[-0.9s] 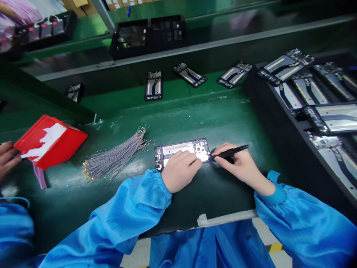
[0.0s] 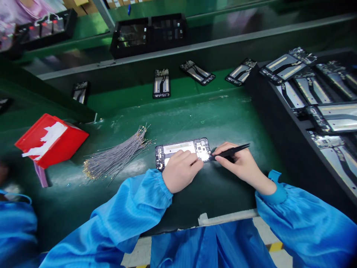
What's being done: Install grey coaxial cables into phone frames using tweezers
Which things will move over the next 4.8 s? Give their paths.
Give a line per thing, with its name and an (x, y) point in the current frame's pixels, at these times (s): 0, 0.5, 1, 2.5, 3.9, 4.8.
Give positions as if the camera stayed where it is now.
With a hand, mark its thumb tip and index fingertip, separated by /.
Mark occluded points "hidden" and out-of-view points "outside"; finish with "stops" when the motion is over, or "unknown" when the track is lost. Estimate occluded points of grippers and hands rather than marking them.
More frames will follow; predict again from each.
black tweezers: (231, 151) (231, 153) (230, 162) (204, 149) (203, 149) (195, 148)
left hand: (199, 163)/(198, 166) (200, 163)/(198, 166) (200, 163)/(197, 166) (198, 167)/(205, 164) (187, 168)/(198, 165) (187, 164)/(192, 165)
right hand: (216, 157)/(214, 157) (216, 159)/(215, 158) (216, 164)/(213, 164) (209, 158)/(194, 141) (203, 159)/(193, 142) (199, 160)/(189, 143)

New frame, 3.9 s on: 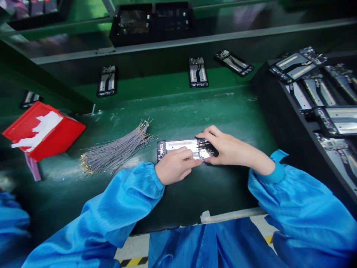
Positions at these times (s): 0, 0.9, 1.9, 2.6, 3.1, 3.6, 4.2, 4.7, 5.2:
black tweezers: (208, 147) (199, 145) (191, 147) (189, 146) (192, 145) (251, 26) hidden hidden hidden
phone frame: (185, 151) (183, 151) (183, 153) (184, 154) (189, 154) (194, 81) (205, 60) stops
phone frame: (198, 72) (198, 72) (198, 72) (198, 72) (198, 72) (198, 72) (248, 43) (245, 33) (268, 37)
phone frame: (234, 63) (234, 63) (234, 63) (234, 63) (234, 63) (259, 53) (272, 48) (268, 45) outside
left hand: (191, 165)/(201, 163) (191, 161)/(195, 163) (190, 159)/(192, 162) (189, 160)/(191, 164) (190, 167)/(194, 163) (187, 99)/(183, 80) (247, 85)/(245, 78) (237, 75)/(241, 67) (231, 91)/(237, 90)
right hand: (207, 157)/(197, 139) (203, 158)/(193, 140) (201, 157)/(194, 144) (202, 159)/(195, 146) (201, 156)/(195, 141) (246, 43)/(247, 39) (267, 48)/(272, 48) (262, 50)/(266, 47) outside

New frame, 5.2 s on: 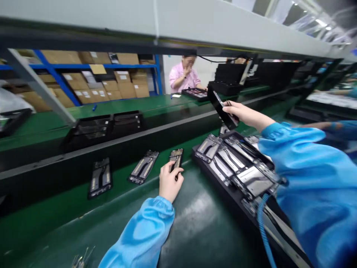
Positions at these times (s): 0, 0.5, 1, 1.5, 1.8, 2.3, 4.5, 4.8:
phone frame: (175, 160) (178, 173) (178, 173) (178, 175) (177, 175) (178, 176) (175, 179) (187, 180)
phone frame: (223, 110) (314, 202) (307, 196) (308, 196) (309, 196) (320, 197) stops
phone frame: (257, 180) (257, 180) (257, 180) (257, 180) (257, 180) (257, 180) (250, 179) (248, 174)
left hand: (178, 174)/(182, 171) (188, 191)/(190, 185) (187, 192)/(190, 185) (187, 191)/(190, 184) (187, 191)/(190, 184) (188, 192)/(190, 184) (189, 185)/(189, 173) (201, 163)/(201, 153)
right hand: (229, 113)/(225, 111) (324, 219)/(325, 197) (299, 220)/(304, 197) (290, 216)/(299, 197) (294, 218)/(302, 199) (295, 223)/(299, 201) (233, 180)/(240, 171) (227, 181)/(230, 168)

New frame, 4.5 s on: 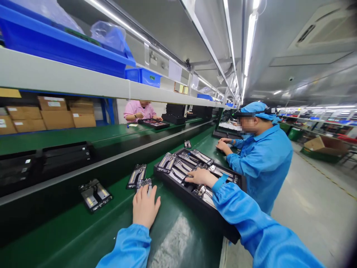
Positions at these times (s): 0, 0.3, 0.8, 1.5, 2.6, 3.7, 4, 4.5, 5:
phone frame: (144, 188) (147, 197) stops
phone frame: (95, 195) (95, 195) (95, 195) (95, 195) (95, 195) (95, 195) (95, 195) (129, 172) (129, 172)
phone frame: (166, 162) (168, 162) (169, 162) (170, 171) (174, 167) (174, 171) (176, 173) stops
phone frame: (196, 176) (195, 173) (196, 172) (192, 171) (187, 159) (185, 162) (185, 164) stops
left hand: (156, 197)/(155, 187) (164, 175)/(163, 167) (173, 169)/(172, 160) (176, 181)/(178, 175) (190, 170)/(184, 168) (187, 170)/(180, 166) (182, 180)/(177, 175) (146, 172)/(144, 170) (142, 173)/(141, 169)
right hand: (187, 179)/(191, 173) (183, 182)/(185, 173) (197, 188)/(185, 174) (204, 183)/(189, 176) (186, 165)/(185, 156) (180, 166)/(179, 160) (181, 168)/(179, 160) (180, 167)/(177, 161) (164, 169)/(164, 166)

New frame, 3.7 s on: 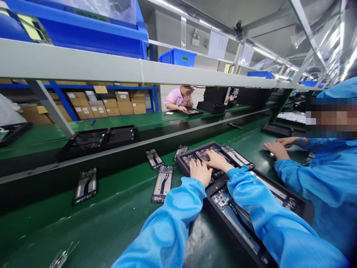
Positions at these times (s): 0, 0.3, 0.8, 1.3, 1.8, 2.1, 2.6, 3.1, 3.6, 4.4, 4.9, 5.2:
phone frame: (155, 159) (155, 159) (157, 155) (158, 154) (134, 169) (139, 171) (140, 169) (143, 172) (141, 187) (160, 193) (163, 197) (165, 196)
phone frame: (86, 185) (86, 185) (86, 185) (86, 185) (86, 185) (86, 185) (86, 185) (86, 185) (86, 185) (86, 185) (122, 167) (129, 178)
left hand: (210, 169)/(203, 162) (200, 180)/(196, 172) (169, 159)/(168, 157) (165, 160)/(165, 156) (135, 162)/(135, 157) (142, 167)/(143, 161) (146, 170)/(148, 163) (151, 179)/(153, 174) (157, 201)/(160, 187) (175, 197)/(173, 183) (140, 170)/(137, 163) (130, 192)/(132, 179)
right hand: (203, 162)/(205, 154) (204, 165)/(204, 155) (203, 163)/(202, 156) (184, 161)/(185, 158) (185, 160)/(186, 158) (202, 152)/(205, 149) (219, 154)/(226, 150) (218, 158)/(221, 150) (216, 160)/(219, 153) (152, 172)/(156, 172) (157, 197)/(158, 189) (158, 198)/(160, 188)

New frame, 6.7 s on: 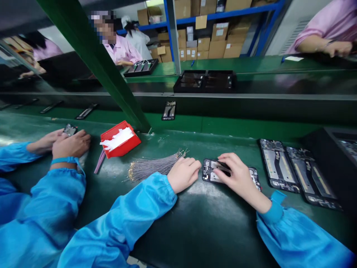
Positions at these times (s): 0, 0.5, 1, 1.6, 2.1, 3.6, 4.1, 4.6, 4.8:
black tweezers: (222, 167) (221, 164) (222, 165) (220, 174) (221, 166) hidden hidden hidden (272, 185)
phone frame: (231, 175) (230, 173) (230, 173) (231, 173) (230, 174) (223, 170) (219, 166) (221, 175) (218, 172)
left hand: (196, 168)/(198, 170) (201, 171)/(201, 174) (202, 170)/(201, 174) (201, 171)/(200, 174) (201, 170)/(200, 174) (204, 177)/(203, 172) (222, 191)/(224, 191) (227, 186)/(224, 186) (225, 184)/(223, 185)
right hand: (214, 169)/(215, 163) (211, 165)/(209, 163) (212, 167)/(210, 166) (210, 173)/(207, 171) (211, 168)/(209, 168) unknown

